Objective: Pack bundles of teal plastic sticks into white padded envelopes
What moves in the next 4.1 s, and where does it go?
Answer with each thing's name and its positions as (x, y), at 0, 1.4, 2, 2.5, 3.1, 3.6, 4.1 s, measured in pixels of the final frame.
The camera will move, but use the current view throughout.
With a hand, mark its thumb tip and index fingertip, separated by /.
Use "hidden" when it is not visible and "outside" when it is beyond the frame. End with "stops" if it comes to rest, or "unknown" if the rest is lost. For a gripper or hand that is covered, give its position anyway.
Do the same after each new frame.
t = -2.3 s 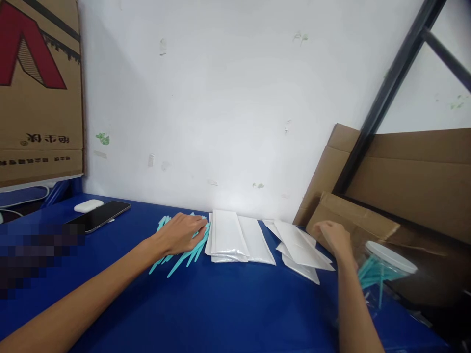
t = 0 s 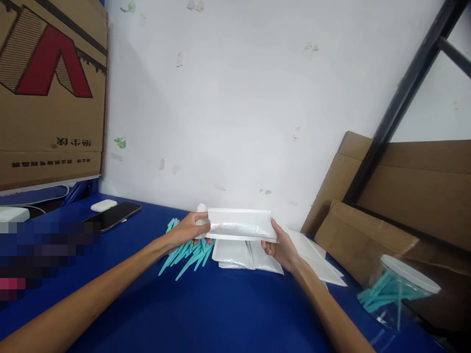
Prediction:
white padded envelope: (240, 224) (242, 231) (240, 230) (241, 231) (239, 231) (238, 244) (239, 227)
left hand: (217, 229)/(221, 220) (217, 251)/(219, 247) (212, 256)/(213, 248) (213, 259)/(215, 251) (217, 254)/(222, 250) (215, 275)/(227, 267) (220, 241)/(220, 239)
right hand: (272, 220)/(259, 229) (278, 218)/(264, 229) (272, 223)/(269, 231) (272, 223)/(266, 232) (270, 222)/(264, 231) (267, 226)/(263, 245) (272, 223)/(268, 233)

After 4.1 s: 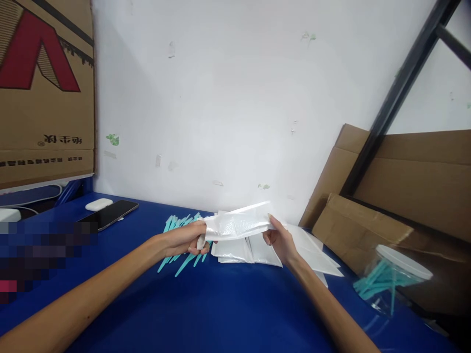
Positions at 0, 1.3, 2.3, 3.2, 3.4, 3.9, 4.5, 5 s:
white padded envelope: (238, 223) (275, 214) (259, 216) (242, 216) (238, 213) (307, 224) (314, 239) (313, 238)
white padded envelope: (231, 249) (231, 249) (231, 249) (231, 249) (231, 249) (231, 249) (236, 240) (243, 242)
bundle of teal plastic sticks: hidden (219, 212) (198, 225) hidden hidden hidden hidden hidden
left hand: (219, 237)/(218, 235) (214, 219)/(202, 229) (192, 234)/(188, 237) (215, 214)/(210, 229) (215, 214)/(213, 220) (226, 238)/(227, 228) (231, 266)/(242, 255) (241, 263)/(249, 266)
right hand: (270, 217)/(266, 227) (296, 215)/(299, 218) (286, 215)/(286, 218) (274, 214)/(269, 219) (274, 213)/(266, 217) (328, 224)/(342, 224) (288, 219)/(283, 216) (249, 227)/(251, 249)

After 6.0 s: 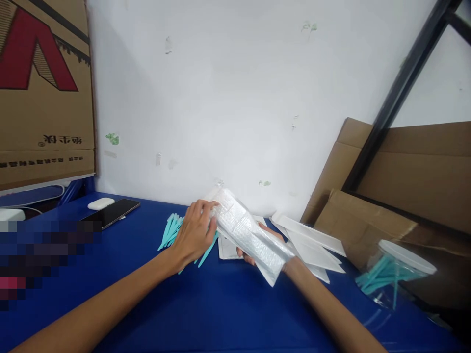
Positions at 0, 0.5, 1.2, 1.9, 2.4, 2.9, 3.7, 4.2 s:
white padded envelope: (249, 233) (247, 226) (241, 223) (252, 219) (252, 220) (254, 223) (258, 222) (257, 220)
left hand: (214, 217)/(219, 205) (207, 211)/(211, 212) (215, 234)/(222, 224) (213, 239)/(223, 223) (214, 245)/(225, 226) (213, 250)/(223, 237) (226, 239)/(226, 236) (226, 241)/(225, 223)
right hand: (255, 220)/(237, 239) (264, 219)/(253, 220) (277, 208)/(261, 212) (258, 221)/(262, 242) (259, 222)/(263, 244) (260, 222)/(267, 244) (268, 216)/(268, 230) (265, 218)/(266, 233)

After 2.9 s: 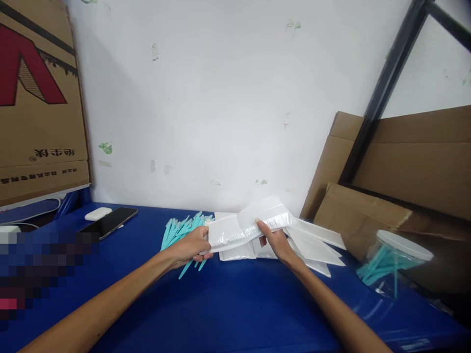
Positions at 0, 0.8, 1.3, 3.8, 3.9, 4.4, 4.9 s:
white padded envelope: (248, 224) (250, 223) (248, 221) (299, 236) stops
white padded envelope: (263, 248) (263, 248) (263, 248) (263, 248) (263, 248) (257, 237) (259, 212)
bundle of teal plastic sticks: hidden (212, 234) (210, 232) (192, 226) (192, 225) hidden hidden
left hand: (211, 253)/(221, 239) (224, 241)/(225, 237) (224, 243)/(223, 225) (192, 231)/(182, 233) (192, 227)/(182, 232) (188, 220)/(180, 229) (193, 216)/(189, 221)
right hand: (256, 221)/(265, 243) (264, 215)/(266, 228) (262, 217)/(264, 232) (334, 211)/(334, 204) (321, 210)/(318, 205) (261, 225)/(275, 237) (273, 209)/(279, 210)

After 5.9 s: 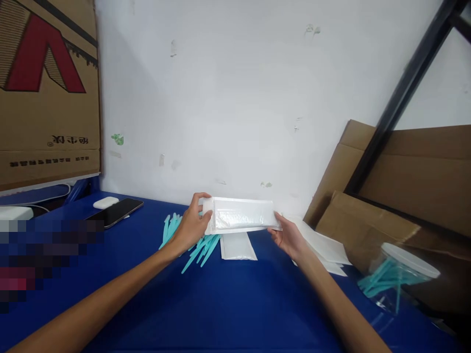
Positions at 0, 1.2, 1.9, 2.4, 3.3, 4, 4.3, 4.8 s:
white padded envelope: (241, 215) (252, 215) (255, 218) (261, 219) (260, 224) (253, 228) (254, 227) (258, 225)
left hand: (213, 210)/(210, 197) (225, 237)/(228, 222) (225, 245)/(229, 234) (228, 244)/(231, 240) (228, 243)/(225, 242) (219, 248)/(229, 244) (220, 242)/(230, 234) (228, 239)/(232, 241)
right hand: (274, 214)/(270, 212) (279, 218)/(283, 218) (279, 217)/(275, 215) (287, 214)/(272, 202) (257, 229)/(244, 225) (248, 232)/(246, 255) (249, 233)/(247, 256) (253, 230)/(251, 251)

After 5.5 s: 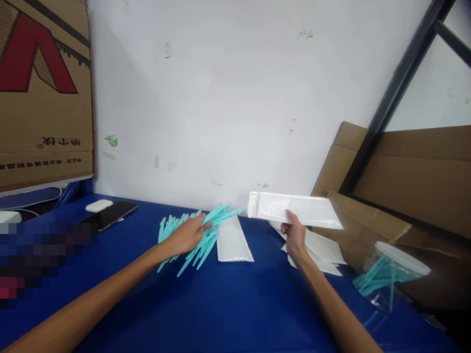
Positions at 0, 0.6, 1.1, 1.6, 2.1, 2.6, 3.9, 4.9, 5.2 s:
white padded envelope: (294, 209) (288, 208) (283, 209) (281, 209) (280, 209) (280, 209) (285, 209) (306, 238) (308, 243)
bundle of teal plastic sticks: (219, 216) (189, 213) (193, 221) (198, 224) (205, 228) (203, 227) hidden hidden hidden
left hand: (213, 223)/(206, 229) (178, 224)/(178, 220) (184, 231)/(179, 232) (180, 229)/(182, 220) (190, 231)/(202, 228) (192, 225)/(194, 223) (196, 218)/(190, 222) (215, 242)/(214, 240) (217, 245)/(213, 250)
right hand: (288, 209)/(287, 216) (279, 212)/(278, 228) (274, 213)/(274, 229) (272, 214)/(272, 230) (271, 215)/(271, 229) (271, 215)/(270, 227) (276, 212)/(275, 234) (294, 221)/(290, 209) (237, 230)/(247, 237)

